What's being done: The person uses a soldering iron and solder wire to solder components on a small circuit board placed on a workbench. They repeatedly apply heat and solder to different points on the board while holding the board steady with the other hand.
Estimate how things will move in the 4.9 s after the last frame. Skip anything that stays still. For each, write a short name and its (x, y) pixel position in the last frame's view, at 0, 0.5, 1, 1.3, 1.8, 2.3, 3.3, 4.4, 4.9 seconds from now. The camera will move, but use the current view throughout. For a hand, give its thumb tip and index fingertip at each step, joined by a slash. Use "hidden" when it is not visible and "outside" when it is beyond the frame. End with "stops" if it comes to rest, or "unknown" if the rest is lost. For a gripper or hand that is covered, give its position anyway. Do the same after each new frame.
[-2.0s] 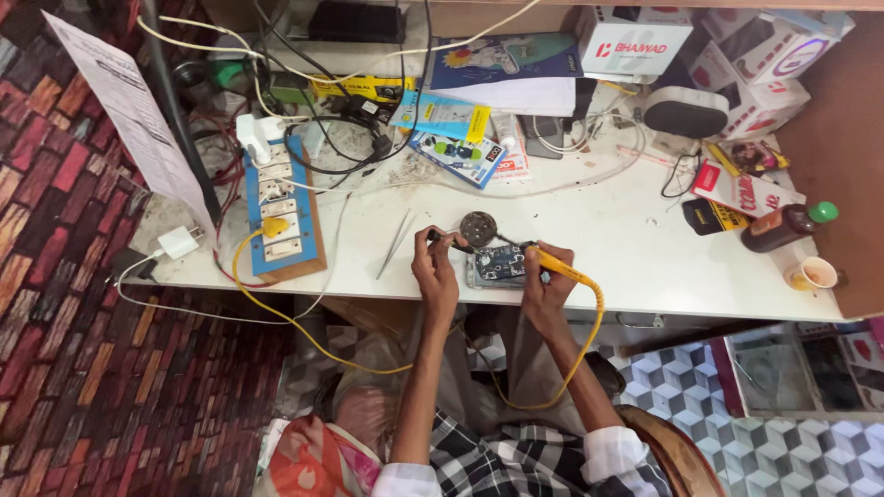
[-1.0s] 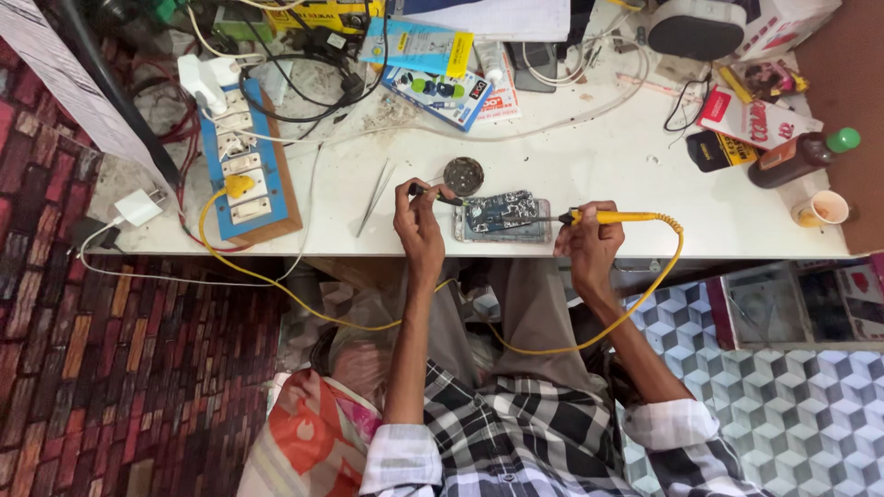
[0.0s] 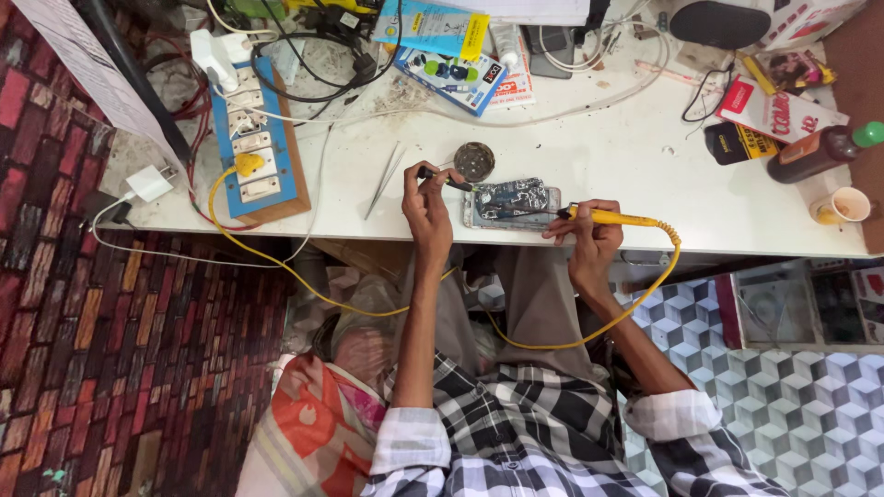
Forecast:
yellow soldering iron: (591, 215) (593, 219) (594, 218) (592, 218) (592, 216) (592, 218) (616, 213) (655, 196) (648, 208)
small black and green screwdriver: (445, 178) (446, 181) (446, 180) (446, 180) (446, 180) (448, 178) (423, 185) (475, 181) (486, 184)
circuit board on phone frame: (512, 203) (512, 203) (512, 203) (512, 203) (512, 203) (512, 203) (512, 203) (526, 202) (538, 202)
left hand: (439, 173)/(439, 171) (440, 175)/(440, 174) (439, 176)/(442, 173) (442, 174)/(440, 172) (437, 174)/(439, 169) (443, 173)/(444, 173) (411, 182)/(411, 178) (474, 181)/(475, 176) (481, 178)/(481, 172)
right hand: (585, 207)/(581, 209) (585, 211)/(582, 212) (588, 211)/(585, 209) (585, 211)/(581, 213) (587, 209)/(583, 211) (586, 211)/(582, 212) (604, 207)/(608, 198) (654, 186)/(648, 189) (650, 192)/(640, 203)

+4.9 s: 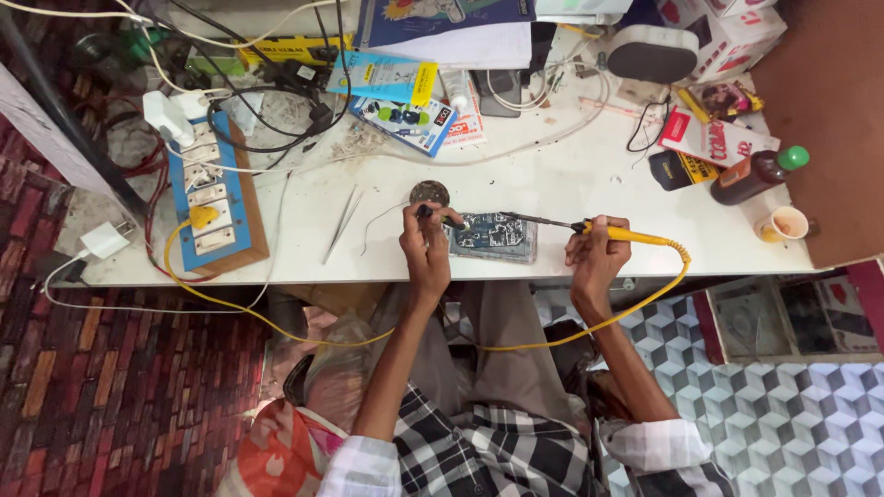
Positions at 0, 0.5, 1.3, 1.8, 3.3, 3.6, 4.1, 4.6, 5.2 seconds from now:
left hand: (436, 213)/(436, 207) (443, 223)/(441, 213) (445, 198)/(452, 201) (434, 203)/(446, 195) (428, 204)/(435, 185) (427, 203)/(434, 184) (425, 207)/(435, 185) (425, 202)/(427, 180) (425, 205)/(424, 176)

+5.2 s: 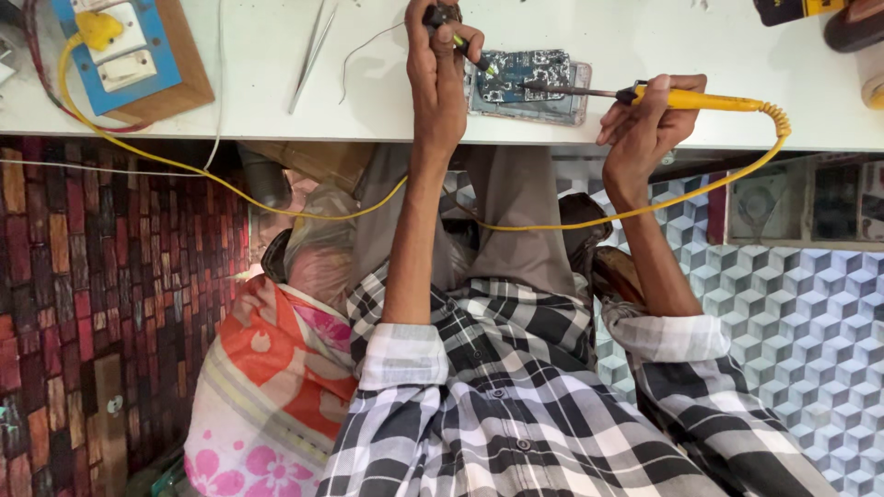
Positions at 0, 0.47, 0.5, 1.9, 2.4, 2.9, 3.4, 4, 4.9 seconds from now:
left hand: (442, 36)/outside (446, 32)/outside (446, 32)/outside (448, 33)/outside (453, 30)/outside (451, 30)/(460, 3) (453, 28)/(461, 7) stops
right hand: (665, 78)/(658, 89) (668, 79)/(660, 90) (669, 78)/(660, 90) (672, 82)/(662, 93) (673, 81)/(664, 92) (674, 84)/(665, 96) (673, 87)/(665, 97) (682, 89)/(668, 97) (680, 91)/(666, 101)

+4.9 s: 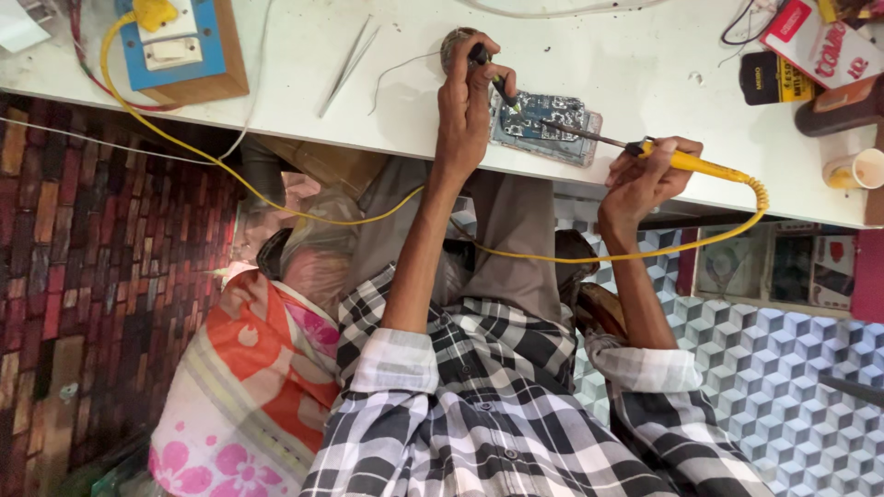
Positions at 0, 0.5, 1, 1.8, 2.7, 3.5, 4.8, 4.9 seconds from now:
yellow soldering iron: (664, 155) (670, 156) (667, 158) (664, 158) (667, 154) (669, 148) (633, 154) (631, 156)
circuit board on phone frame: (544, 126) (544, 126) (544, 126) (544, 126) (544, 126) (544, 126) (534, 112) (535, 111)
right hand: (675, 143)/(661, 150) (678, 141)/(664, 148) (675, 143)/(662, 151) (672, 141)/(661, 152) (676, 140)/(661, 146) (666, 145)/(673, 133) (621, 142)/(629, 139) (617, 144)/(625, 145)

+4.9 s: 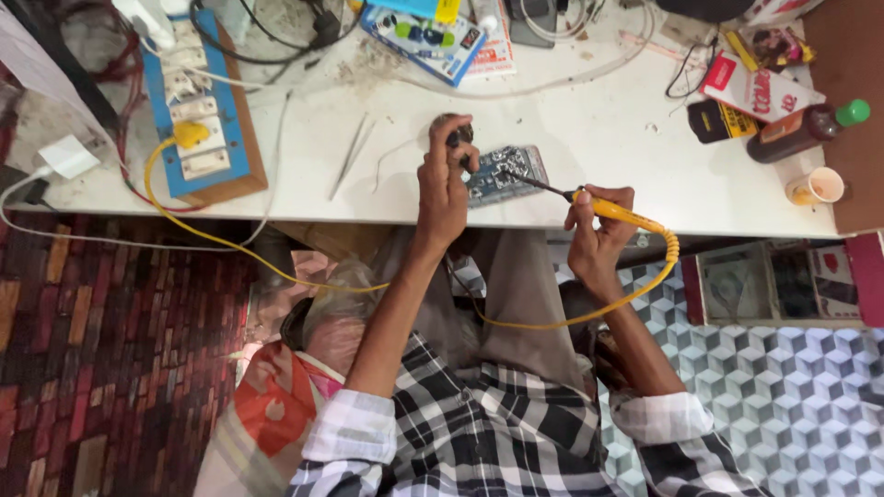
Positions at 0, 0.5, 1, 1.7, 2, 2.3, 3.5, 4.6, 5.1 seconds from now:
yellow soldering iron: (597, 204) (587, 215) (626, 202) (637, 192) (632, 184) (634, 184) (625, 186) stops
circuit board on phone frame: (501, 175) (506, 179) (506, 186) (496, 194) (491, 183) stops
left hand: (456, 144)/(465, 121) (462, 143)/(469, 124) (469, 149)/(480, 127) (452, 144)/(466, 134) (451, 142)/(461, 134) (452, 143)/(461, 134) (446, 136)/(454, 129) (439, 136)/(447, 129) (438, 135)/(446, 125)
right hand: (581, 195)/(590, 195) (573, 203)/(580, 205) (613, 195)/(626, 185) (643, 182)/(633, 189) (641, 171)/(630, 185) (641, 166)/(633, 180) (632, 170)/(629, 189) stops

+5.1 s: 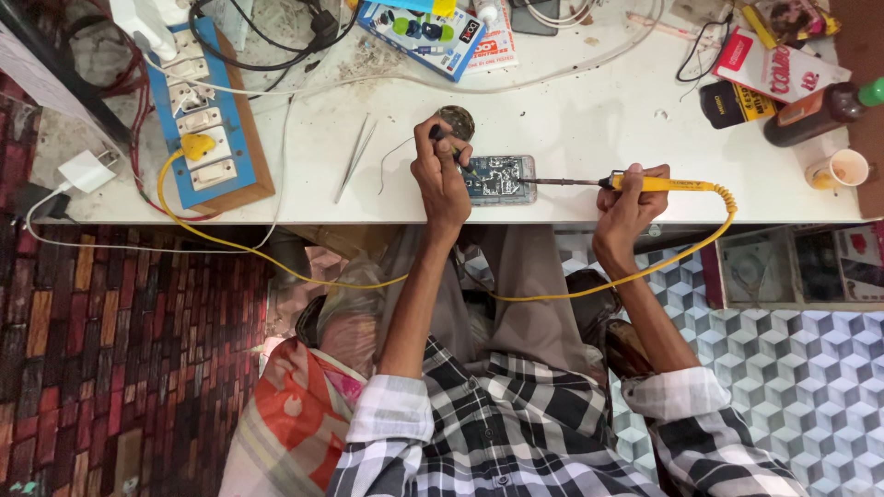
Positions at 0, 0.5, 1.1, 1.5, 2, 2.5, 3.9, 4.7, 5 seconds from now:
yellow soldering iron: (634, 182) (634, 181) (634, 178) (632, 174) (631, 176) (628, 176) (627, 174) (634, 170) (634, 160)
small black and green screwdriver: (452, 150) (450, 150) (450, 150) (450, 150) (445, 149) (445, 147) (443, 151) (497, 323) hidden
left hand: (442, 137)/(451, 126) (440, 134)/(448, 125) (440, 137)/(448, 128) (441, 137)/(447, 126) (437, 133)/(442, 122) (437, 134)/(442, 126) (435, 138)/(438, 128) (501, 258)/(490, 235) (572, 351)/(563, 314)

